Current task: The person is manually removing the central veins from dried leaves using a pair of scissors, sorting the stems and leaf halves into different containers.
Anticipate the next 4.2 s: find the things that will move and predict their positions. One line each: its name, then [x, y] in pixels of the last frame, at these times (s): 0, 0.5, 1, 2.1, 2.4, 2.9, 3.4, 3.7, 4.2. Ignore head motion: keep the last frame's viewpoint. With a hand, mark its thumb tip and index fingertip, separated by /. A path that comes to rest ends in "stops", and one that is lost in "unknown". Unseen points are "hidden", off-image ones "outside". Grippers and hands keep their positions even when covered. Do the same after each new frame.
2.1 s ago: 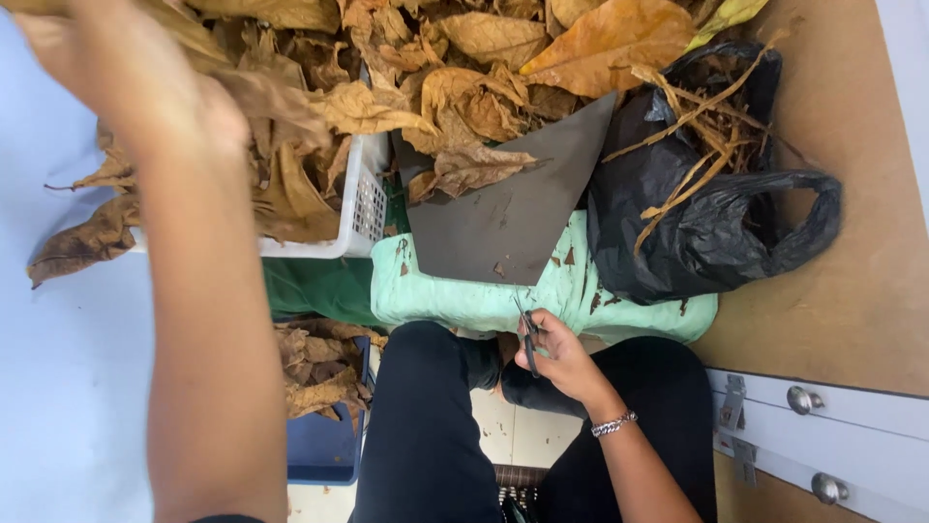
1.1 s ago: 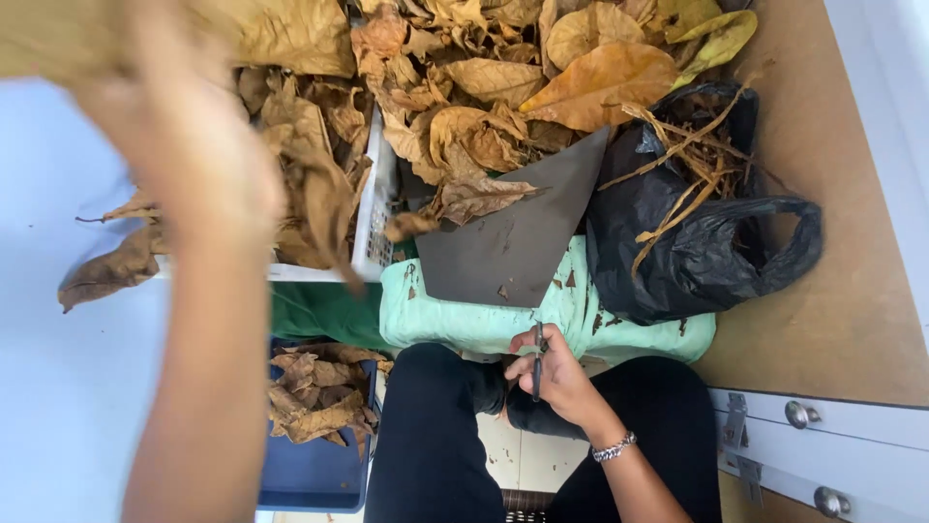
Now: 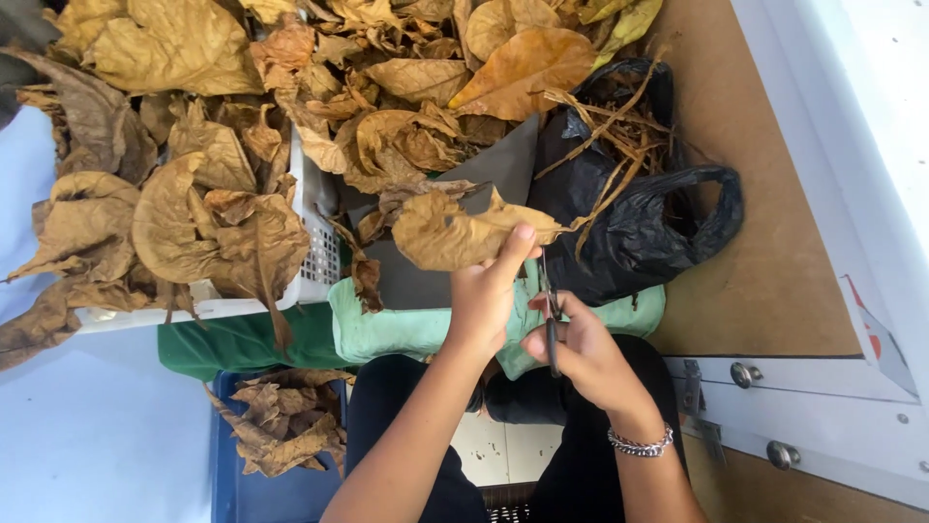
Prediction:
black-handled scissors: [550, 312] [601, 245] [629, 182] [577, 279] [538, 297] [491, 356] [495, 342] stops
tan dried leaf with dark spot: [462, 232] [507, 209] [537, 134] [494, 228] [483, 240] [450, 241] [465, 249] stops
left hand: [535, 233]/[521, 228] [580, 204]/[564, 220] [602, 137]/[587, 164] [545, 265]/[495, 292] [504, 304]/[504, 302] [468, 296]/[473, 301] [485, 305]/[484, 304] [486, 306]/[486, 307] [481, 303]/[480, 301]
right hand: [527, 340]/[539, 315] [586, 258]/[569, 281] [613, 191]/[607, 242] [527, 294]/[541, 291] [497, 306]/[505, 311] [467, 375]/[486, 380] [471, 351]/[487, 369] [481, 353]/[498, 375] [480, 354]/[499, 376]

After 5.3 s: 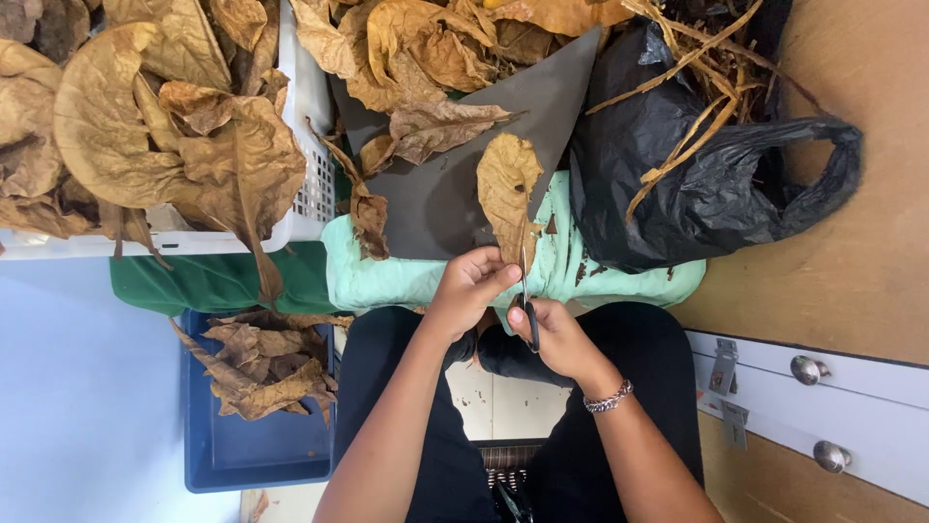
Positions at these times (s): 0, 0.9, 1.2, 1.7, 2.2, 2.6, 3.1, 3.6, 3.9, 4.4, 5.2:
tan dried leaf with dark spot: [508, 195] [493, 198] [495, 201] [507, 203] [493, 210] [491, 215] [489, 215] [506, 223] [504, 222] [498, 226] [503, 230]
left hand: [525, 267]/[521, 261] [516, 260]/[505, 271] [519, 262]/[504, 279] [531, 271]/[513, 285] [516, 257]/[512, 257] [512, 257]/[508, 265] [513, 263]/[507, 266] [525, 273]/[522, 267] [525, 272]/[523, 266] [516, 273]/[513, 260] [522, 278]/[521, 259]

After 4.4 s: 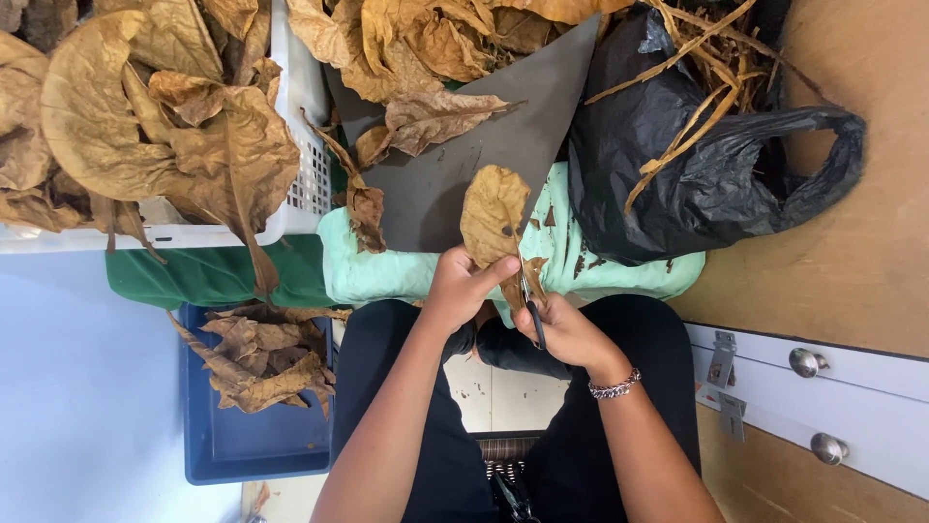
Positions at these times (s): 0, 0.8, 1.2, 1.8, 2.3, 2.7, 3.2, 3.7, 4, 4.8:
black-handled scissors: [528, 299] [531, 299] [528, 295] [527, 296] [548, 306] [537, 293] [527, 290] stops
left hand: [513, 265]/[510, 252] [520, 271]/[519, 251] [515, 267]/[516, 249] [516, 263]/[517, 264] [500, 247]/[499, 243] [509, 256]/[509, 248] [508, 262]/[512, 256] [511, 259]/[513, 261] [510, 264]/[511, 267] [523, 269]/[520, 268]

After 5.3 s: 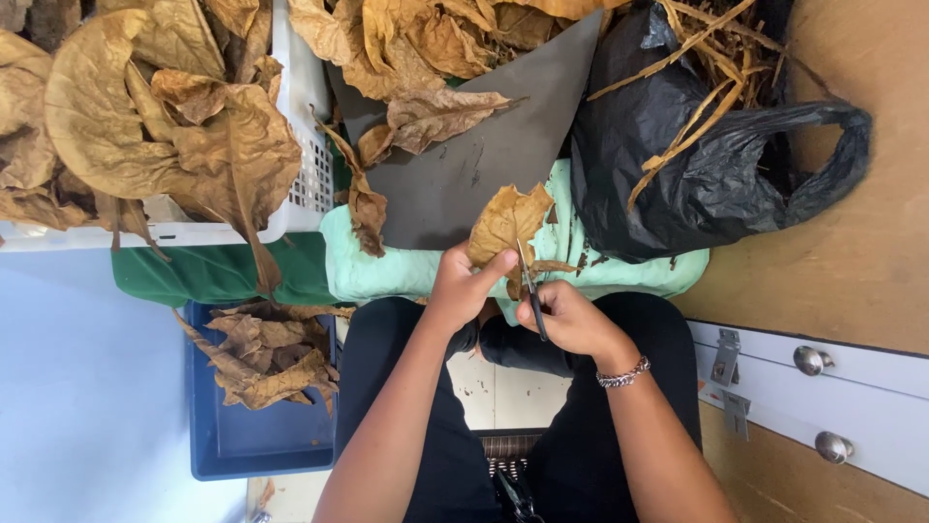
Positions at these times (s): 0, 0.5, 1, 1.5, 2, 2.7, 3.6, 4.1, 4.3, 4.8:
tan dried leaf with dark spot: [507, 228] [512, 233] [515, 236] [515, 240] [513, 247] [515, 249] [516, 262] stops
left hand: [516, 255]/[512, 256] [519, 261]/[521, 257] [525, 263]/[525, 260] [525, 267]/[522, 255] [516, 252]/[513, 258] [521, 254]/[516, 257] [516, 256]/[510, 245] [500, 246]/[500, 255] stops
right hand: [511, 304]/[550, 333] [509, 305]/[544, 333] [517, 305]/[547, 331] [516, 303]/[547, 330] [512, 311]/[550, 337] [512, 301]/[541, 330] [529, 305]/[551, 338] [514, 308]/[547, 339] [512, 310]/[542, 337] [505, 306]/[531, 338]

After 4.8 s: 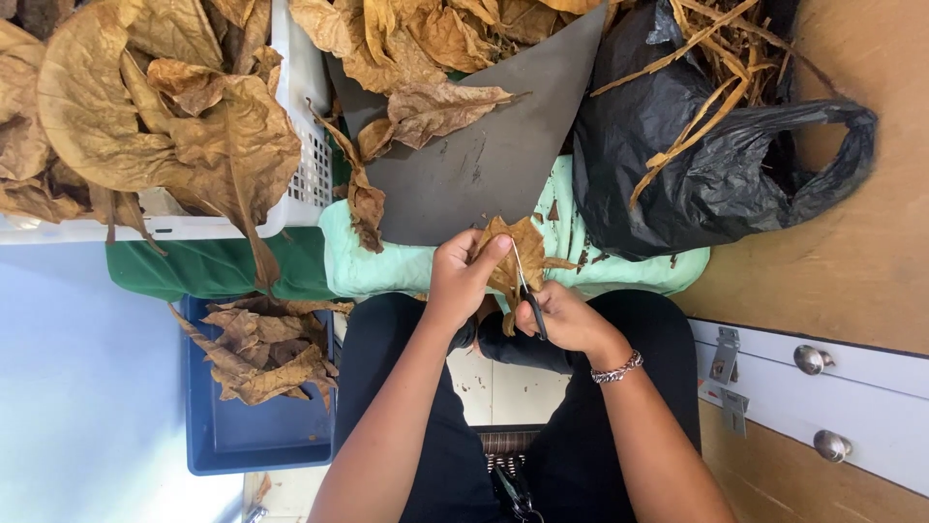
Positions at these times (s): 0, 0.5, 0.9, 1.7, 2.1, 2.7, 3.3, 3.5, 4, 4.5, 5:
black-handled scissors: [525, 288] [528, 286] [530, 284] [531, 282] [530, 285] [525, 276] [508, 244] [513, 240] [546, 211] [581, 209] [601, 198]
tan dried leaf with dark spot: [512, 259] [517, 260] [516, 268] [515, 271] [512, 272] [501, 276] [483, 255] [489, 267] [478, 261] [491, 269] [473, 264]
tan dried leaf half: hidden hidden hidden hidden hidden hidden hidden hidden [525, 209] [569, 203] [589, 183]
left hand: [504, 239]/[501, 251] [507, 247]/[508, 253] [511, 249]/[512, 252] [508, 243]/[508, 238] [509, 243]/[508, 234] [507, 240]/[507, 233] [492, 208]/[491, 202] [504, 226]/[501, 218] [485, 213]/[481, 206] [507, 230]/[503, 223] [477, 215]/[474, 210]
right hand: [506, 302]/[532, 335] [511, 296]/[533, 330] [513, 297]/[535, 327] [513, 295]/[536, 326] [512, 297]/[538, 328] [501, 283]/[534, 316] [482, 257]/[521, 292] [489, 251]/[525, 292] [529, 216]/[498, 239] [518, 217]/[520, 224] [537, 197]/[555, 230]

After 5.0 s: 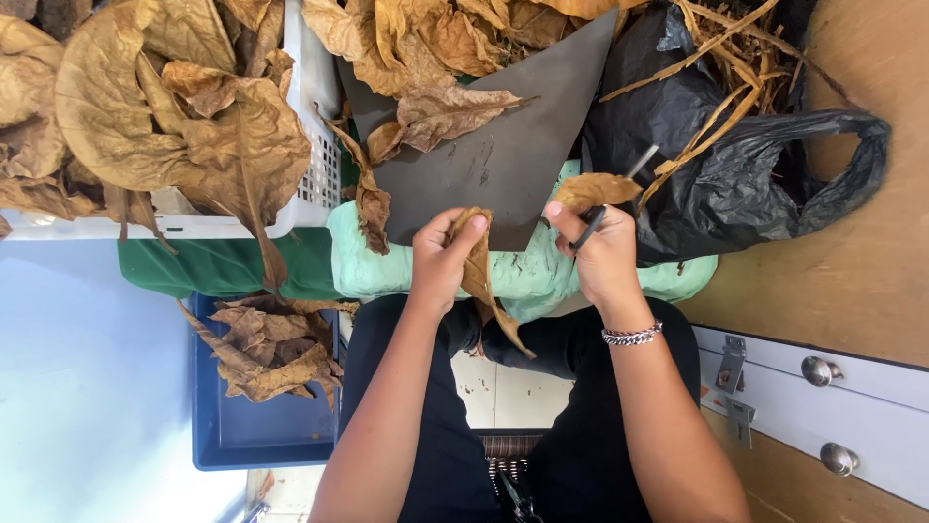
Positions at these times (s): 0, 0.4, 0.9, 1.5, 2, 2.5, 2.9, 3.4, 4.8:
black-handled scissors: [607, 206] [487, 269] [150, 348] [528, 302] [524, 313] [572, 269] [564, 262] [577, 255] [525, 287]
tan dried leaf with dark spot: [478, 269] [461, 226] [470, 264] [467, 257] [449, 255] [499, 213] [485, 196] [501, 184] [489, 178]
tan dried leaf half: [595, 190] [472, 250] [152, 340] hidden hidden hidden hidden hidden hidden
left hand: [483, 220]/[480, 215] [474, 211]/[473, 210] [465, 211]/[463, 208] [456, 212]/[451, 209] [423, 210]/[418, 210] [496, 236]/[462, 197] [515, 239]/[505, 257] [522, 250]/[517, 253] [516, 244]/[512, 245]
right hand: [543, 204]/[560, 237] [415, 290]/[452, 311] [175, 394]/[226, 380] [489, 297]/[506, 287] [482, 333]/[491, 316] [522, 269]/[525, 294] [518, 263]/[521, 267] [527, 262]/[529, 263] [495, 302]/[520, 328]

